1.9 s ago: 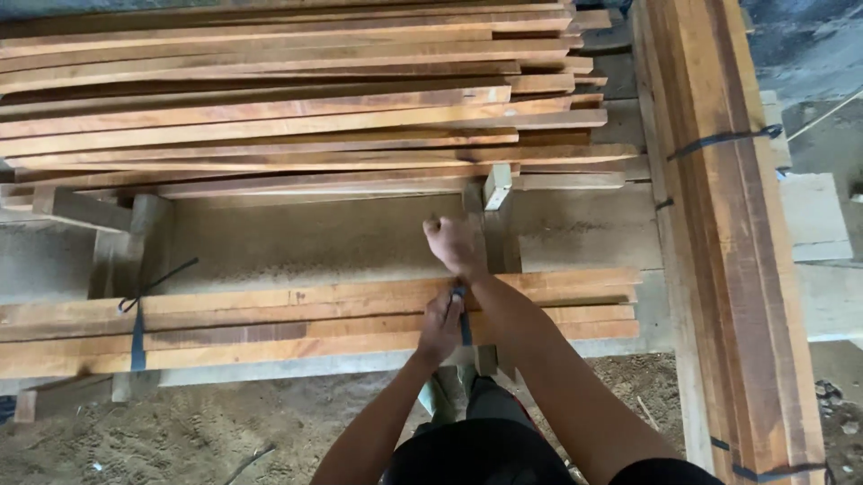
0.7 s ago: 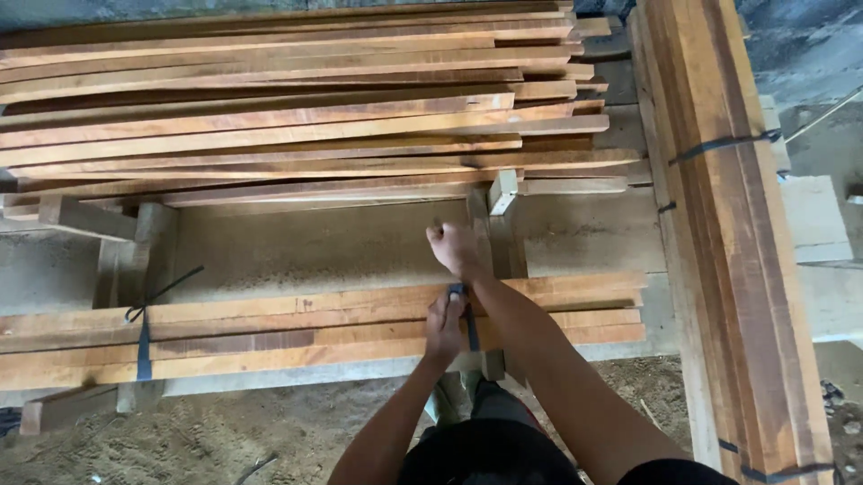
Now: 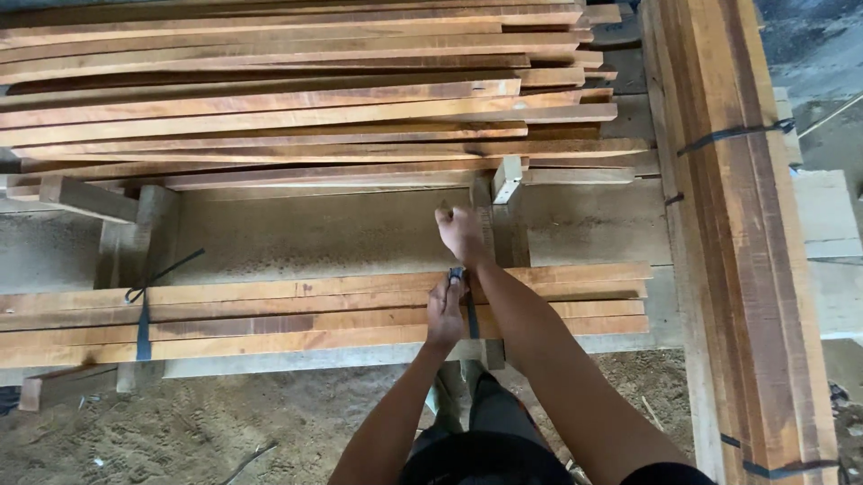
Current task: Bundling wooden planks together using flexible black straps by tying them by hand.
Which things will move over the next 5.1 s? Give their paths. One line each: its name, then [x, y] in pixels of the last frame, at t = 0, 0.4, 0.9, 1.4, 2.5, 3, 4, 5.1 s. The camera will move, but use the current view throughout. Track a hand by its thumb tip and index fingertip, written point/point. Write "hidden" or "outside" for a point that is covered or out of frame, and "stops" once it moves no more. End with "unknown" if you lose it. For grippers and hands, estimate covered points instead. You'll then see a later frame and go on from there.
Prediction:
left hand: [450, 278]/[458, 298] [454, 277]/[462, 297] [454, 276]/[463, 295] [458, 273]/[467, 290] [462, 272]/[469, 285] [452, 274]/[464, 285] [473, 236]/[467, 244] [472, 264]/[460, 264]
right hand: [438, 210]/[446, 227] [436, 211]/[448, 230] [424, 224]/[438, 236] [438, 208]/[449, 223] [429, 215]/[443, 230] [428, 216]/[440, 232] [497, 222]/[499, 242] [481, 281]/[472, 268]

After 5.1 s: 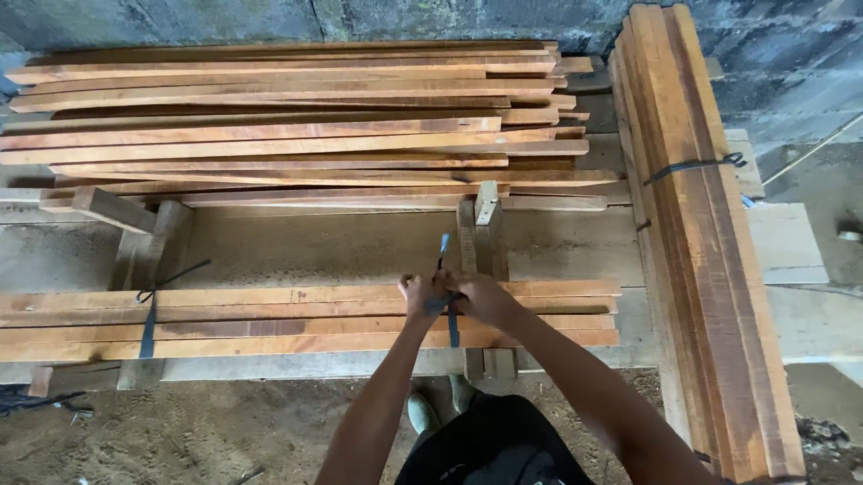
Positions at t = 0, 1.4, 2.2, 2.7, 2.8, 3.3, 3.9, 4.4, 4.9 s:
right hand: [452, 297]/[446, 287] [442, 249]/[447, 236] [451, 285]/[448, 274] [453, 285]/[452, 282] [452, 286]/[452, 282] [447, 283]/[457, 284] [450, 281]/[455, 289] [452, 279]/[454, 284] [454, 272]/[455, 275]

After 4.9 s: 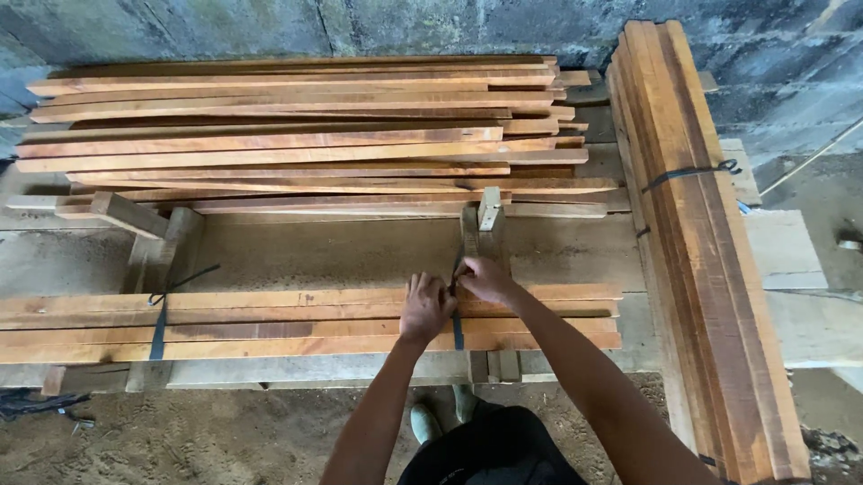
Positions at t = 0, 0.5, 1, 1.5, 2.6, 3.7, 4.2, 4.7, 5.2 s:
narrow bundle of wooden planks: [311, 322] [311, 322] [311, 322] [311, 322] [317, 317] [280, 336] [294, 328] [281, 331] [280, 333]
black tying strap: [456, 296] [455, 297] [455, 299] [454, 301] [463, 312] [449, 322] [460, 318] [446, 328] [447, 326]
left hand: [450, 294]/[443, 295] [451, 296]/[447, 295] [458, 297]/[453, 294] [454, 290]/[451, 298] [393, 274]/[386, 287] [280, 306]/[267, 279] [289, 294]/[289, 281] [245, 292]/[238, 300] [244, 294]/[241, 295]
right hand: [458, 277]/[459, 280] [467, 272]/[468, 275] [453, 262]/[461, 267] [451, 241]/[455, 251] [438, 261]/[445, 273] [345, 305]/[349, 297] [344, 298]/[353, 296] [370, 302]/[384, 311] [374, 295]/[384, 291]

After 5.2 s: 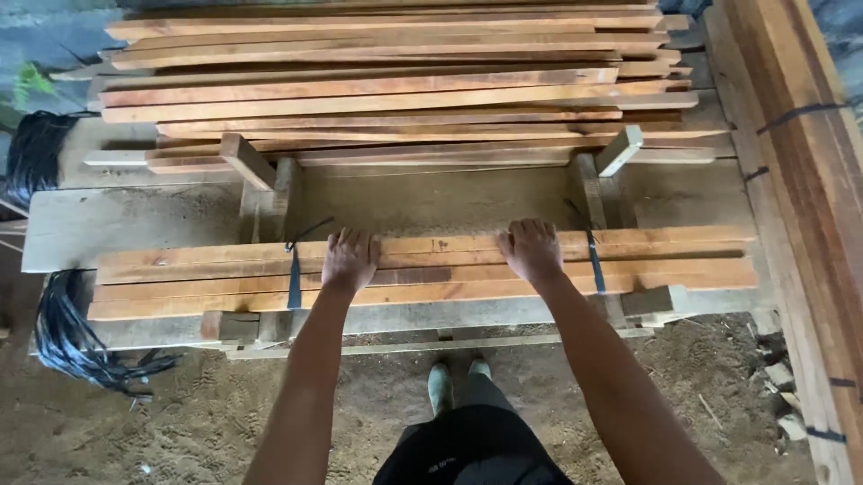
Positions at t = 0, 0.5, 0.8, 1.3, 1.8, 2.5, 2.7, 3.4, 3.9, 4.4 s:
narrow bundle of wooden planks: [442, 268] [445, 271] [448, 271] [448, 266] [447, 261] [439, 239] [439, 233] [440, 232] [434, 228] [431, 224]
black tying strap: [593, 256] [595, 255] [596, 253] [597, 248] [601, 246] hidden hidden [619, 218] [614, 207] [610, 206]
left hand: [376, 240]/[369, 242] [406, 279]/[387, 238] [412, 299]/[394, 244] [382, 298]/[397, 242] [382, 296]/[398, 242] [367, 248]/[366, 226] [326, 244]/[321, 212] [427, 241]/[411, 217] [387, 236]/[350, 213] [385, 236]/[351, 212]
right hand: [503, 234]/[511, 231] [495, 252]/[520, 221] [491, 262]/[516, 223] [519, 291]/[495, 240] [518, 290]/[498, 234] [547, 242]/[543, 215] [573, 234]/[580, 198] [443, 242]/[452, 216] [477, 234]/[504, 207] [473, 230]/[501, 208]

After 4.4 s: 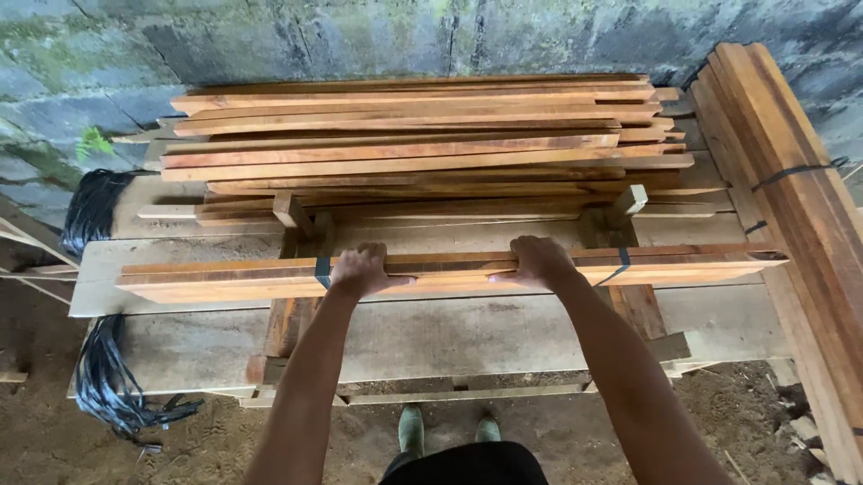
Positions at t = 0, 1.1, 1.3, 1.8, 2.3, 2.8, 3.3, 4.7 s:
narrow bundle of wooden planks: [458, 272] [459, 274] [464, 274] [465, 266] [466, 267] [468, 269] [472, 268] [478, 275]
left hand: [410, 283]/[378, 260] [453, 286]/[436, 256] [454, 285]/[436, 256] [452, 281]/[430, 251] [451, 283]/[431, 256] [487, 282]/[473, 254] [542, 279]/[540, 252] [624, 279]/[614, 248]
right hand: [494, 279]/[520, 260] [500, 290]/[520, 261] [530, 288]/[532, 253] [552, 280]/[568, 257] [551, 280]/[562, 253] [551, 278]/[561, 253] [629, 279]/[627, 252] [697, 281]/[687, 244]

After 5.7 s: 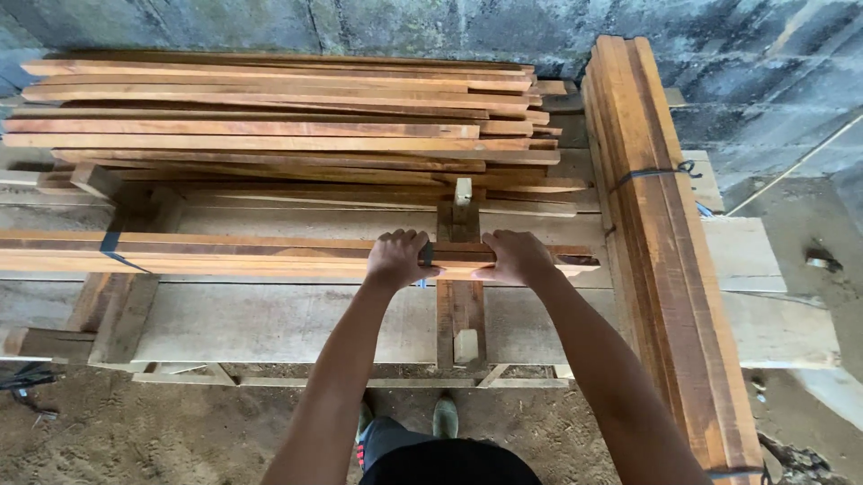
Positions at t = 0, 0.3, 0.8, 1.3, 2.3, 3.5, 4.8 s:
black tying strap: [426, 255] [430, 255] [431, 257] [433, 259] [427, 262] [411, 260] [407, 270]
left hand: [435, 276]/[421, 244] [422, 277]/[422, 244] [419, 273]/[420, 247] [370, 273]/[372, 242] [289, 275]/[273, 242] [246, 270]/[220, 243] [244, 276]/[218, 248]
right hand: [479, 275]/[489, 246] [481, 274]/[492, 247] [436, 271]/[445, 246] [427, 281]/[443, 254] [298, 275]/[323, 249] [285, 274]/[316, 252] [282, 281]/[316, 257]

